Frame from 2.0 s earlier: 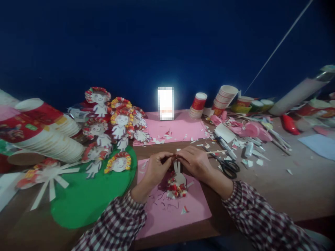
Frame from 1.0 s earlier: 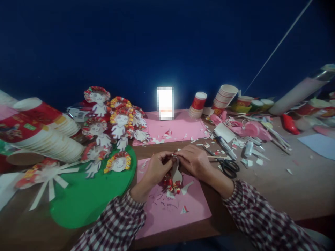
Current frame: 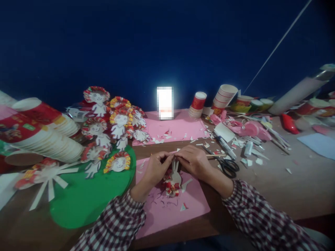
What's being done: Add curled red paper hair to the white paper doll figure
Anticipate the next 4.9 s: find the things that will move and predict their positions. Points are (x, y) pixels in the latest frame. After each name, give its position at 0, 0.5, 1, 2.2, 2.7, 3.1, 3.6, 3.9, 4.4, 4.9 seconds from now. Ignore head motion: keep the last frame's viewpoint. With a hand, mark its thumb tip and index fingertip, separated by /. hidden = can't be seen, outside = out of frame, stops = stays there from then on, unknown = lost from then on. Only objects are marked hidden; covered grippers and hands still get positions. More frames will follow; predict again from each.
white paper doll with partly curled red hair: (174, 181) (175, 179) (175, 178) (174, 177) (175, 176) (175, 176) (175, 175) (175, 175) (177, 173) (177, 172)
left hand: (174, 155)/(176, 159) (174, 157)/(176, 157) (174, 157)/(176, 155) (174, 157)/(176, 156) (174, 157)/(175, 153) (173, 155)/(177, 157) (173, 155)/(176, 161) (173, 156)/(176, 157) stops

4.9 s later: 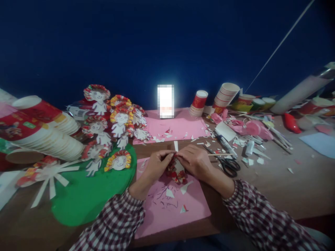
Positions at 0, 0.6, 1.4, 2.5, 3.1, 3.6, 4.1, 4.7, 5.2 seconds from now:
left hand: (174, 155)/(177, 153) (174, 155)/(176, 162) (174, 156)/(176, 157) (176, 155)/(172, 150) (175, 155)/(172, 149) (175, 155)/(172, 148) (175, 157)/(174, 150) stops

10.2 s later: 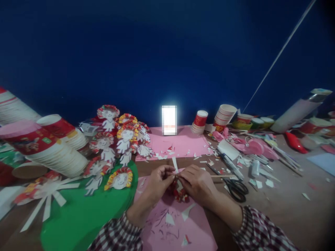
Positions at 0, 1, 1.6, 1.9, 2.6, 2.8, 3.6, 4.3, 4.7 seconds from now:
white paper doll with partly curled red hair: (180, 188) (176, 185) (177, 187) (175, 190) (175, 195) (175, 196) (174, 203) stops
left hand: (177, 175)/(175, 171) (174, 172)/(173, 167) (174, 170)/(171, 162) (171, 167)/(167, 159) (174, 169)/(172, 169) (174, 169)/(172, 168) (175, 171)/(174, 169) (176, 173)/(176, 172) (176, 174)/(177, 172)
right hand: (181, 177)/(181, 179) (181, 177)/(180, 174) (183, 179)/(178, 178) (181, 182)/(178, 183) (181, 187)/(176, 187) (180, 188)/(176, 187) (184, 172)/(181, 172) stops

